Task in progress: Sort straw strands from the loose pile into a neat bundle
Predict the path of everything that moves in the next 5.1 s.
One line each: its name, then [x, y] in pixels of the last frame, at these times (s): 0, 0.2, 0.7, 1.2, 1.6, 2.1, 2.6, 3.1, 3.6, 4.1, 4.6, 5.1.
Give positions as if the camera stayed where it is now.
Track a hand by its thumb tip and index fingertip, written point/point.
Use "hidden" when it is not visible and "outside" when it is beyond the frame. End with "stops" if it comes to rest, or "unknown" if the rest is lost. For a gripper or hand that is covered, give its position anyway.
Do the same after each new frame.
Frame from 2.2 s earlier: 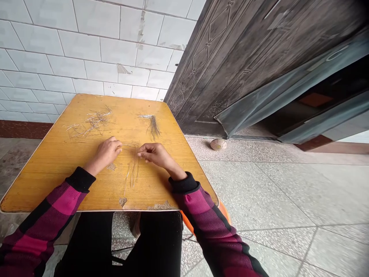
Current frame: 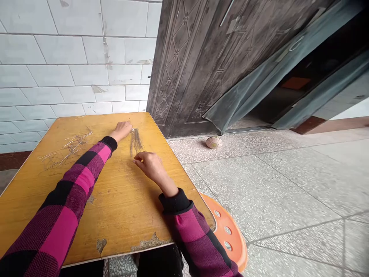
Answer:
thin bent straw strand: hidden hidden hidden hidden hidden hidden [56, 151] [47, 158] [108, 184] [111, 177] [112, 180] [111, 183]
left hand: [129, 129]/[131, 130] [115, 127]/[117, 128] [49, 160]/[49, 162] [52, 158]/[59, 157] [49, 156]/[58, 154] [52, 158]/[59, 158] [54, 152]/[59, 154] [41, 148]/[43, 147] [106, 197]/[109, 200] [113, 209]/[115, 206] [88, 175]/[95, 177] [91, 181]/[97, 179]
right hand: [136, 160]/[135, 161] [137, 161]/[135, 162] [131, 165]/[130, 167] [130, 165]/[130, 167] [130, 165]/[130, 167] [129, 166]/[129, 167] [129, 166]/[130, 167] [129, 166]/[129, 168] [104, 175]/[105, 170] [108, 170]/[106, 174] [109, 170]/[108, 174] [105, 176]/[107, 178]

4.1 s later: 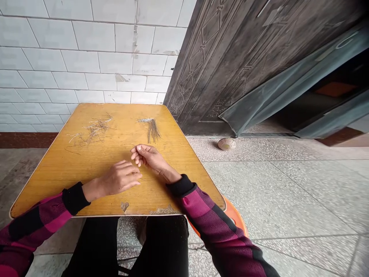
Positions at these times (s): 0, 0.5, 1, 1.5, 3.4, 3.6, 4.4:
thin bent straw strand: [137, 154] [137, 157] [136, 160] [138, 155] [122, 148] [121, 149] [121, 161]
left hand: [138, 180]/[140, 178] [118, 151]/[122, 153] [119, 156]/[124, 156] [111, 151]/[112, 155] [101, 145]/[97, 147] [98, 145]/[94, 145] [110, 155]/[106, 154]
right hand: [136, 147]/[132, 152] [136, 148]/[133, 152] [132, 153]/[132, 156] [136, 151]/[137, 156] [144, 152]/[141, 155] unknown

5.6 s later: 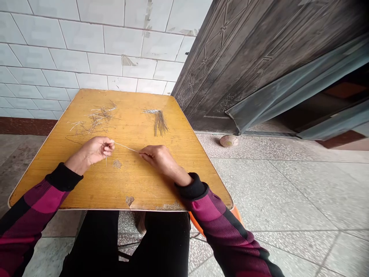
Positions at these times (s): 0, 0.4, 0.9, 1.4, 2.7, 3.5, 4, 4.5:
thin bent straw strand: [127, 148] [129, 146] [137, 164] [138, 168] [127, 153] [148, 158] [151, 164] [151, 164]
left hand: [112, 144]/[110, 143] [110, 142]/[107, 141] [126, 153]/[121, 157] [127, 152]/[124, 156] [115, 144]/[113, 146] [97, 129]/[99, 130] [114, 135]/[112, 132] [104, 121]/[107, 119]
right hand: [141, 154]/[138, 156] [154, 151]/[149, 153] [136, 158]/[135, 157] [131, 162]/[129, 161] [141, 168]/[139, 167] [147, 145]/[149, 142] stops

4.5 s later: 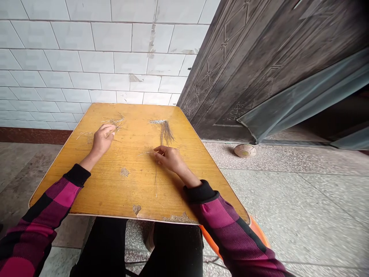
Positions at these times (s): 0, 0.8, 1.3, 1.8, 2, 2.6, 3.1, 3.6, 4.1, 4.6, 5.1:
thin bent straw strand: [114, 138] [136, 168] [142, 158] [142, 169] [141, 169] [142, 161] [142, 163] [145, 152] [140, 148] [145, 146] [142, 164]
left hand: [113, 132]/[116, 130] [135, 155]/[137, 152] [131, 143]/[135, 152] [140, 165]/[139, 174] [141, 165]/[138, 173] [141, 161]/[142, 166] [141, 161]/[140, 169] [131, 154]/[130, 158] [120, 145]/[120, 148] [119, 146]/[117, 149] [130, 154]/[129, 158]
right hand: [155, 153]/[154, 152] [149, 158]/[144, 149] [149, 159]/[149, 164] [143, 165]/[144, 172] [142, 168]/[141, 171] [142, 165]/[139, 149] [144, 164]/[140, 164] [155, 153]/[151, 154] [159, 152]/[157, 155] [171, 144]/[169, 148] [142, 168]/[142, 172]

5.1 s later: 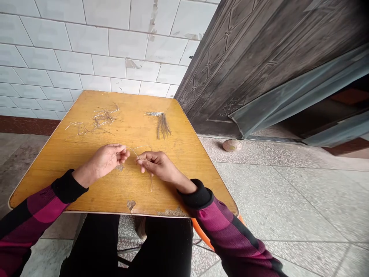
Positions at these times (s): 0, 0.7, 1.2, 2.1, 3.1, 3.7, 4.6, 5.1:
thin bent straw strand: [138, 158] [135, 166] [138, 159] [131, 170] [137, 163] [127, 172] [153, 165] [147, 167]
left hand: [125, 148]/[123, 152] [121, 145]/[119, 145] [112, 139]/[111, 138] [125, 151]/[125, 151] [116, 141]/[116, 141] [133, 152]/[131, 160] [127, 151]/[126, 150] [121, 147]/[120, 146]
right hand: [137, 162]/[137, 166] [132, 165]/[134, 171] [146, 165]/[150, 170] [131, 167]/[133, 167] [151, 177]/[143, 171] [133, 165]/[135, 165] [149, 154]/[152, 152] [151, 149]/[154, 152]

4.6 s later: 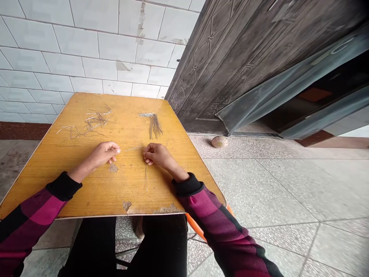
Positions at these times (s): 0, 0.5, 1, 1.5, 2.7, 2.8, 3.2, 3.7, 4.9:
thin bent straw strand: [145, 165] [140, 168] [149, 176] stops
thin pale straw strand: hidden hidden [68, 139] [78, 136] [135, 169] [137, 158] [137, 156] [134, 167] [128, 141]
left hand: [121, 152]/[119, 152] [115, 149]/[113, 148] [64, 142]/[59, 141] [75, 136]/[74, 138] [133, 159]/[128, 167] [129, 153]/[125, 162] [128, 151]/[125, 160] [127, 155]/[125, 162] [99, 138]/[100, 139]
right hand: [142, 155]/[145, 153] [145, 149]/[147, 152] [143, 150]/[144, 153] [143, 151]/[143, 153] [136, 160]/[131, 164] [141, 154]/[130, 160] [135, 159]/[131, 161] [134, 156]/[134, 160] [152, 145]/[148, 148]

